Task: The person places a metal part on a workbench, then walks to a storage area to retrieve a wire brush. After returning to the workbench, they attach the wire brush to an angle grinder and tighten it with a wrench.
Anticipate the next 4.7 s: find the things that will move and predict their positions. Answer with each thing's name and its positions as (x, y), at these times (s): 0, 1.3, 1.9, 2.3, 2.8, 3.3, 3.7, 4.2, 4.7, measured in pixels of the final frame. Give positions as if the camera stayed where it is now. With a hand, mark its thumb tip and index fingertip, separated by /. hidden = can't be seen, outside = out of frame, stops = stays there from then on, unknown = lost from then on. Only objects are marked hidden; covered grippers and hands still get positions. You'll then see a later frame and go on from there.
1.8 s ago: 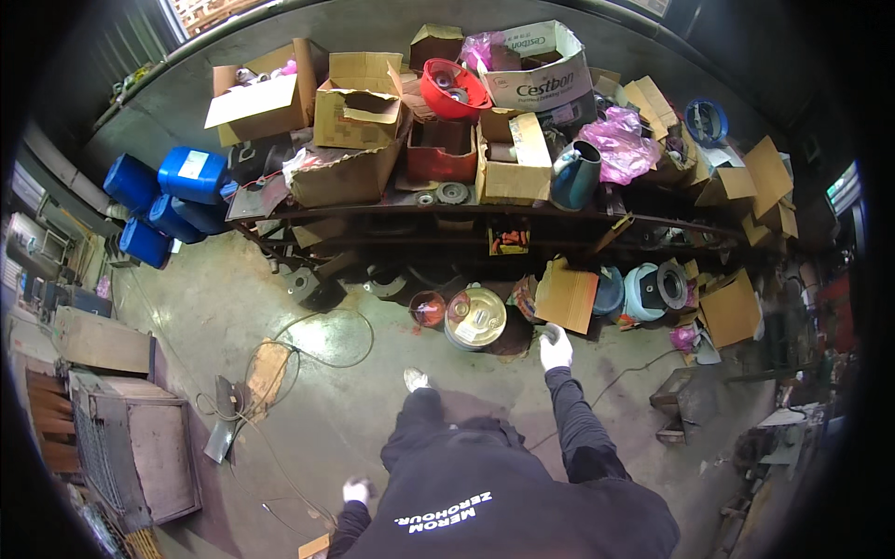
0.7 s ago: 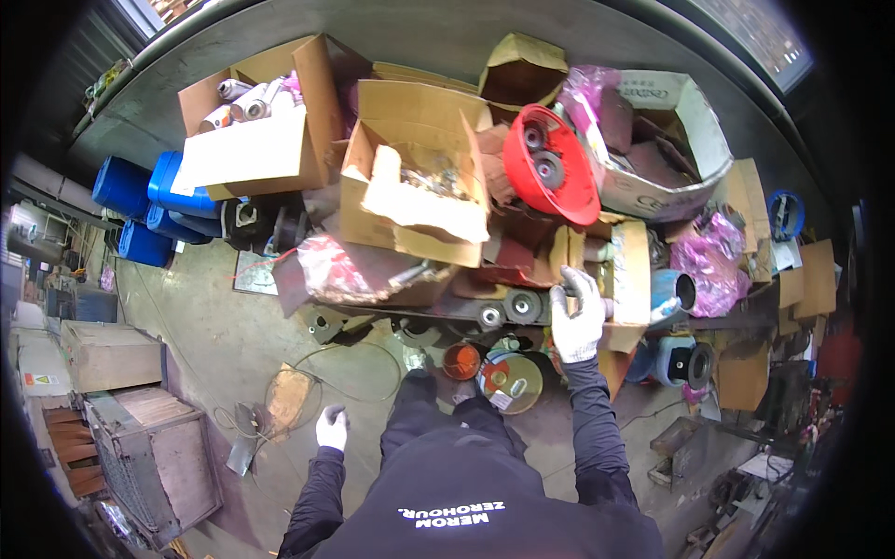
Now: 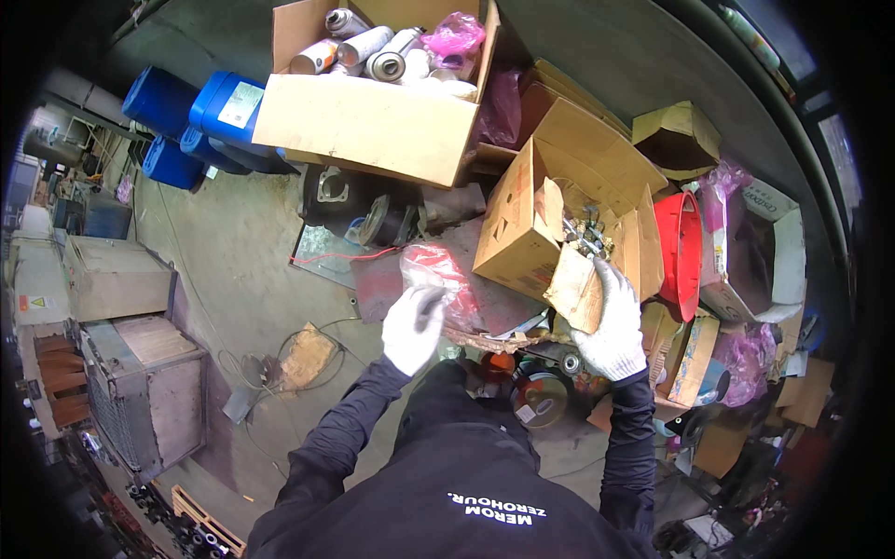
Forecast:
brown cardboard box of small brushes: (566, 217) (575, 215) (541, 226) (554, 217) stops
large maroon abrasive pad: (748, 273) (748, 273) (748, 273) (762, 263) (767, 289) (800, 266) (800, 266) (800, 266) hidden
small maroon abrasive pad: (731, 218) (731, 218) (731, 218) (731, 218) (731, 218) (748, 195) (732, 200) (735, 210) (733, 242)
small blue and white WD-40 box: hidden hidden (708, 263) (708, 263) (708, 263) (708, 263) (708, 263) (708, 247) (746, 240)
left hand: (440, 307)/(440, 295) (555, 305)/(555, 278) (523, 320)/(525, 291) (546, 295)/(537, 266) (535, 289)/(538, 260) (538, 286)/(538, 256) (541, 283)/(537, 253) (545, 279)/(545, 249) (547, 276)/(554, 247)
right hand: (570, 320)/(605, 262) (552, 315)/(577, 282) (664, 341)/(682, 318) (740, 278)/(745, 273) (726, 240)/(727, 238) (750, 236)/(750, 236) (734, 264)/(726, 252) (720, 247)/(718, 240) (720, 268)/(739, 229)

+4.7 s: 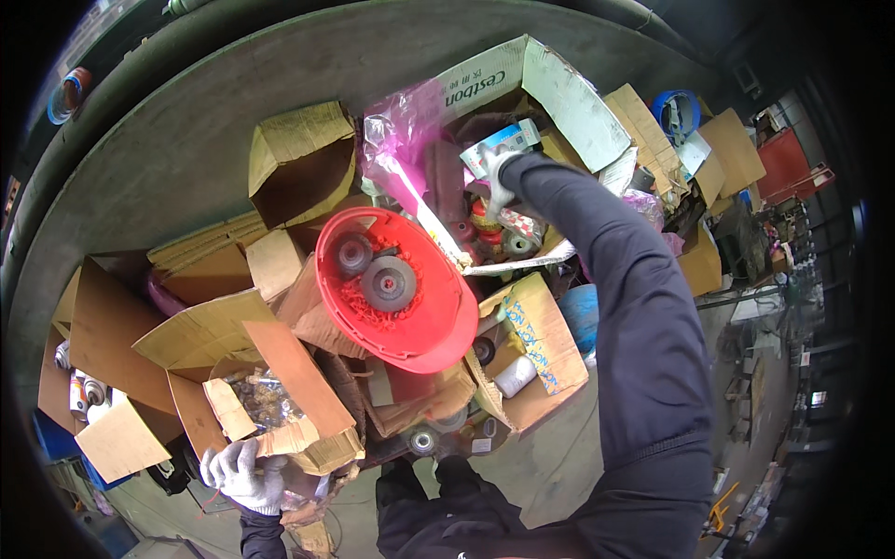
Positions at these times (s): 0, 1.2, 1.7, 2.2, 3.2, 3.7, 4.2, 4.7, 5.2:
small blue and white WD-40 box: (499, 147) (496, 93) (509, 101) stops
red and white checkered bag: (522, 224) (522, 224) (522, 224) (508, 203) hidden hidden hidden hidden hidden
right hand: (496, 206)/(486, 140) (514, 103)/(517, 83) (504, 149)/(510, 142) (508, 208)/(507, 169) (515, 202)/(499, 194) (512, 205)/(503, 195) (503, 206)/(504, 187) (493, 232)/(505, 195) (500, 220)/(499, 186)

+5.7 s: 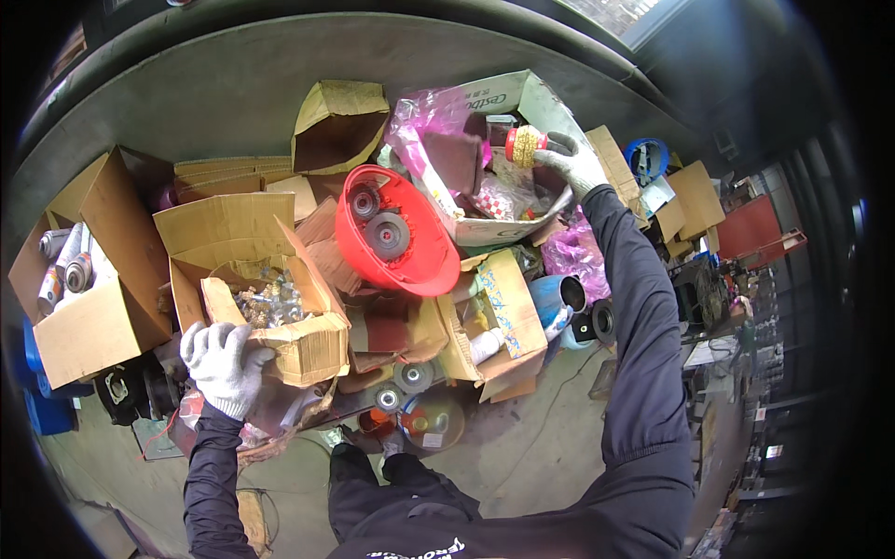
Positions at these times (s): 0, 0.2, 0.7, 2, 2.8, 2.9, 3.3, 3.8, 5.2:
brown cardboard box of small brushes: (255, 286) (257, 301) stops
red wire cup brush: (517, 145) (526, 167) (457, 404) (471, 453) (458, 445) (459, 442) (448, 456) (440, 474) (427, 489)
red wire cup brush: (536, 147) (548, 174) (486, 403) (488, 451) (482, 445) (482, 442) (470, 455) (460, 473) (447, 491)
left hand: (262, 354)/(245, 333) (268, 366)/(223, 327) (472, 422)/(442, 388) (472, 448)/(461, 448) (463, 459)/(435, 450) (458, 457)/(435, 450) (444, 459)/(430, 457) (434, 468)/(425, 465) (436, 492)/(421, 478)
right hand: (537, 155)/(547, 139) (558, 182)/(548, 165) (498, 399)/(471, 376) (492, 440)/(482, 435) (499, 429)/(469, 418) (493, 426)/(468, 416) (486, 441)/(466, 431) (469, 466)/(459, 454) (437, 501)/(436, 471)

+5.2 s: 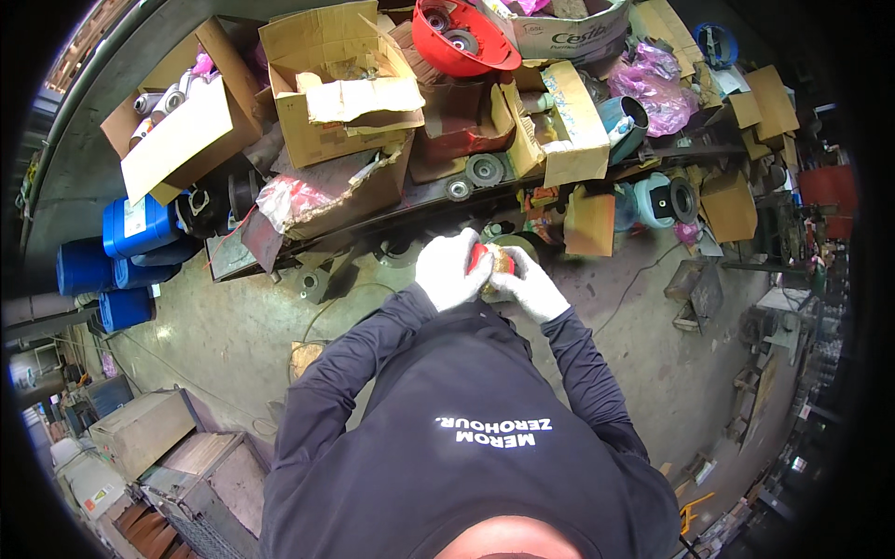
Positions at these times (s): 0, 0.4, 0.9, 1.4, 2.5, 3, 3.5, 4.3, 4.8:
red wire cup brush: (481, 263) (480, 269) (466, 266) (471, 272) (418, 240) (367, 208) (371, 258) (454, 284) (595, 425)
red wire cup brush: (502, 268) (499, 274) (492, 272) (496, 277) (497, 271) (522, 252) (549, 175) hidden hidden
left hand: (489, 260)/(477, 244) (486, 268)/(472, 251) (478, 273)/(458, 252) (453, 241)/(441, 234) (398, 208)/(431, 220) (355, 177)/(368, 209) (354, 236)/(378, 252) (448, 260)/(464, 271) (606, 401)/(599, 415)
right hand: (490, 277)/(495, 254) (488, 287)/(490, 259) (476, 295)/(492, 254) (477, 301)/(496, 261) (511, 281)/(487, 249) (517, 257)/(517, 237) (561, 175)/(544, 154) (528, 308)/(533, 294) (577, 440)/(611, 436)

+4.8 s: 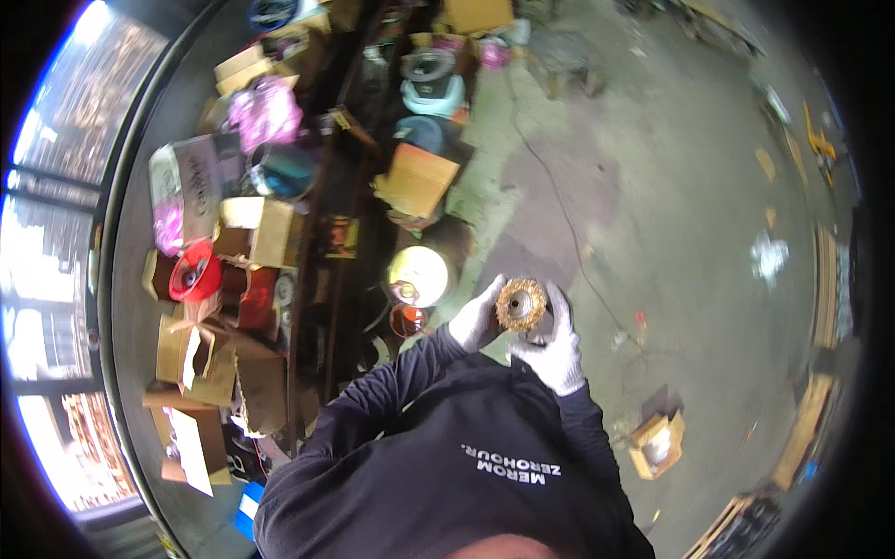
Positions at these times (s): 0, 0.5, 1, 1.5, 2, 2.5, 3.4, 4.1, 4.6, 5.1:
red wire cup brush: (520, 303) (697, 318) (771, 301) (793, 326) (809, 342) (822, 394) hidden (752, 519) outside outside
left hand: (498, 277)/(526, 286) (699, 283)/(707, 314) (771, 304)/(774, 293) (789, 329)/(798, 321) (811, 342)/(810, 340) (826, 389)/(823, 392) (795, 424)/(795, 420) (751, 521)/(753, 520) outside/(713, 558) outside
right hand: (508, 342)/(550, 286) (679, 332)/(734, 336) (726, 365)/(742, 390) (747, 384)/(747, 407) (778, 415)/(776, 417) (795, 437)/(792, 435) (769, 499)/(765, 500) outside outside outside

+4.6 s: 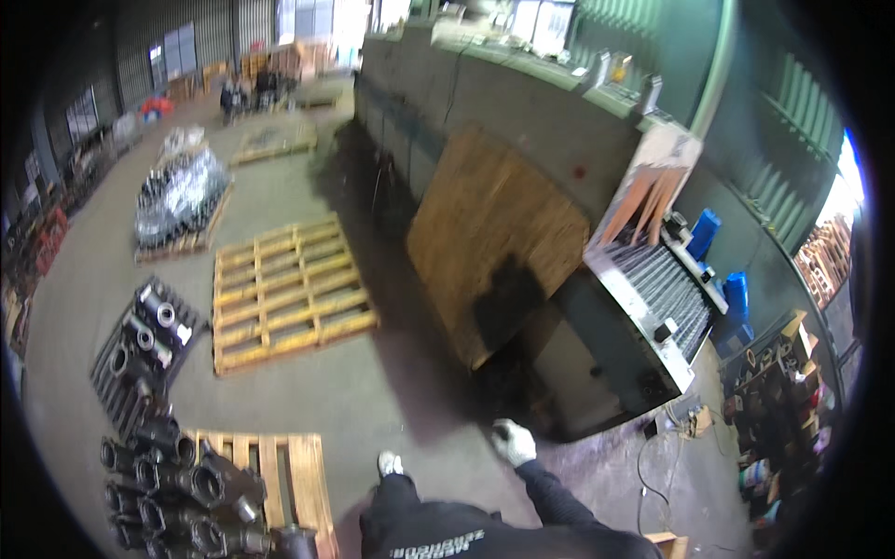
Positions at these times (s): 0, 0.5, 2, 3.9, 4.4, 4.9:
red wire cup brush: (297, 518) (274, 365) hidden (266, 184) (269, 154) (264, 173)
left hand: (341, 546)/(334, 549) (260, 353)/(272, 353) (272, 216)/(265, 224) (268, 179)/(269, 185) (275, 152)/(267, 156) (269, 169)/(261, 177)
right hand: (494, 433)/(497, 420) (445, 325)/(451, 319) (376, 148)/(384, 150) (354, 130)/(359, 128) (352, 128)/(356, 127) (346, 125)/(350, 123)

